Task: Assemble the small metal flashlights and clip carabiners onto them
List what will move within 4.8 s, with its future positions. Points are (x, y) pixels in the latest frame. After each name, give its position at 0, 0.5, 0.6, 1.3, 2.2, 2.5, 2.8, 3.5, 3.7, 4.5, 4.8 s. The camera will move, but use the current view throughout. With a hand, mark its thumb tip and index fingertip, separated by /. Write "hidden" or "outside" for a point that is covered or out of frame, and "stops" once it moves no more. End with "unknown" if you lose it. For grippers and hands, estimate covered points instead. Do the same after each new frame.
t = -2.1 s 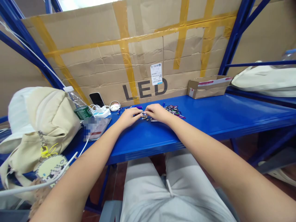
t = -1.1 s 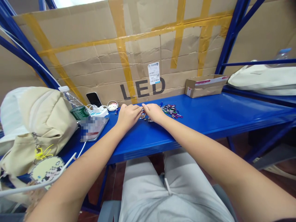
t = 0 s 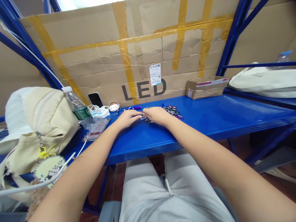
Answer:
black pen-shaped metal flashlight: (142, 113) (146, 110) (147, 111) (142, 125) stops
left hand: (142, 117)/(144, 115) (134, 109)/(136, 108) (127, 111)/(128, 110) (124, 113)/(124, 113) (138, 116)/(138, 114) (140, 116)/(142, 114) (140, 113)/(143, 112) (138, 112)/(142, 109) (139, 112)/(142, 109) (138, 111)/(141, 109) (138, 113)/(138, 116)
right hand: (144, 114)/(145, 116) (144, 109)/(147, 113) (145, 109)/(148, 113) (146, 118)/(149, 120) (146, 119)/(146, 119) (141, 112)/(141, 111) (140, 112)/(140, 111) (142, 112)/(140, 109) (142, 111)/(141, 109) (145, 109)/(144, 108) (146, 114)/(146, 114)

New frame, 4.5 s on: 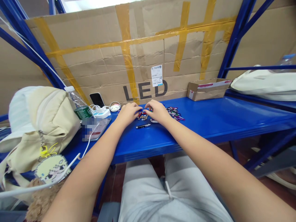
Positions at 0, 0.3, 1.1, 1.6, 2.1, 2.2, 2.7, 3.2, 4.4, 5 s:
blue pen-shaped metal flashlight: (141, 110) (139, 111) (138, 112) (140, 111) (140, 110) (140, 109) (141, 108) (139, 110) (136, 112) (128, 104)
left hand: (139, 112)/(142, 109) (138, 114)/(139, 116) (136, 113)/(138, 111) (140, 115)/(142, 112) (140, 113)/(141, 110) (139, 112)/(141, 109) (136, 109)/(140, 107) (136, 111)/(139, 109) (134, 115)/(137, 111) (130, 108)/(130, 104)
right hand: (146, 110)/(145, 109) (147, 115)/(147, 115) (141, 116)/(140, 117) (143, 108)/(142, 110) (144, 109)/(140, 108) (144, 109)/(141, 108) (144, 109)/(142, 106) (145, 116)/(144, 116) (140, 120)/(136, 119) (130, 125)/(128, 125)

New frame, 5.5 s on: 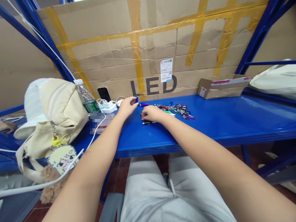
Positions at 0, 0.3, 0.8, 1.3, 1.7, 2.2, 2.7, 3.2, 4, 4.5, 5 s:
blue pen-shaped metal flashlight: (136, 101) (139, 102) (145, 108) (144, 107) (144, 105) (146, 109) stops
left hand: (138, 104)/(138, 99) (140, 106)/(141, 101) (149, 115)/(149, 110) (146, 112)/(146, 110) (144, 108)/(145, 106) (148, 114)/(148, 111) (146, 112)/(145, 109) (146, 113)/(146, 110) (147, 115)/(147, 112) (147, 116)/(148, 112) (144, 111)/(147, 109)
right hand: (143, 118)/(143, 120) (143, 119)/(143, 120) (147, 106)/(146, 106) (145, 108)/(143, 106) (146, 107)/(145, 105) (148, 111)/(147, 108) (151, 113)/(149, 113) (152, 116)/(150, 116) (149, 108)/(149, 109) (151, 107)/(149, 106) (154, 112)/(153, 111)

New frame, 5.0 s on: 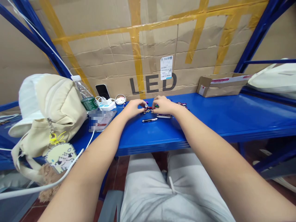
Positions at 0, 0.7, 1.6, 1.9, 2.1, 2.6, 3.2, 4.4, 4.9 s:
right hand: (153, 110)/(153, 109) (149, 102)/(148, 102) (150, 115)/(151, 113) (149, 107)/(150, 107) (148, 103)/(147, 103) (148, 105)/(146, 106) (150, 103)/(146, 103) (174, 107)/(173, 106) (176, 106)/(175, 106)

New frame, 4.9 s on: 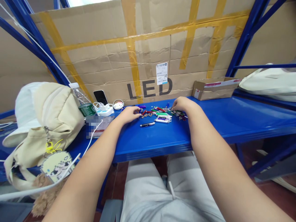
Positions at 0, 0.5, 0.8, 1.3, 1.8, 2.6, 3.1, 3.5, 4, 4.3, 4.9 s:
blue pen-shaped metal flashlight: (140, 111) (140, 111) (142, 111) (145, 109) (147, 107) (146, 107) (146, 105) (148, 106) (148, 107) (147, 108) (144, 105)
left hand: (141, 115)/(142, 112) (142, 115)/(142, 113) (143, 114)/(145, 112) (147, 110)/(148, 111) (144, 108)/(147, 106) (146, 109)/(148, 107) (146, 107)/(148, 105) (149, 107)/(150, 105) (149, 109)/(150, 106) (150, 108)/(151, 106) (148, 105)/(148, 103)
right hand: (173, 110)/(172, 110) (165, 110)/(168, 110) (160, 101)/(161, 104) (147, 105)/(148, 108) (147, 106)/(151, 108) (147, 103)/(152, 108) (148, 100)/(149, 110) (148, 98)/(150, 108) (149, 98)/(153, 111) (149, 98)/(151, 111) (149, 96)/(150, 109)

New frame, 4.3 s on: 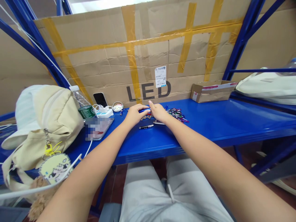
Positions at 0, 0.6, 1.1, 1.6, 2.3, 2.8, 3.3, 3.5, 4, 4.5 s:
blue pen-shaped metal flashlight: (146, 110) (143, 108) (143, 107) (143, 107) (140, 108) (140, 109) (142, 110) (142, 110) (143, 115) (142, 122)
left hand: (149, 111)/(150, 108) (147, 108)/(147, 106) (144, 108)/(145, 108) (144, 108)/(145, 108) (144, 109)/(144, 107) (144, 109)/(144, 107) (144, 111)/(145, 108) (144, 112)/(146, 109) (131, 106)/(133, 107) (130, 112)/(132, 111)
right hand: (148, 100)/(150, 113) (148, 99)/(149, 112) (146, 109)/(147, 108) (146, 107)/(147, 107) (145, 108)/(146, 111) (146, 108)/(144, 109) (144, 110)/(146, 112) (144, 110)/(147, 113) (147, 113)/(149, 115) (149, 117)/(148, 118)

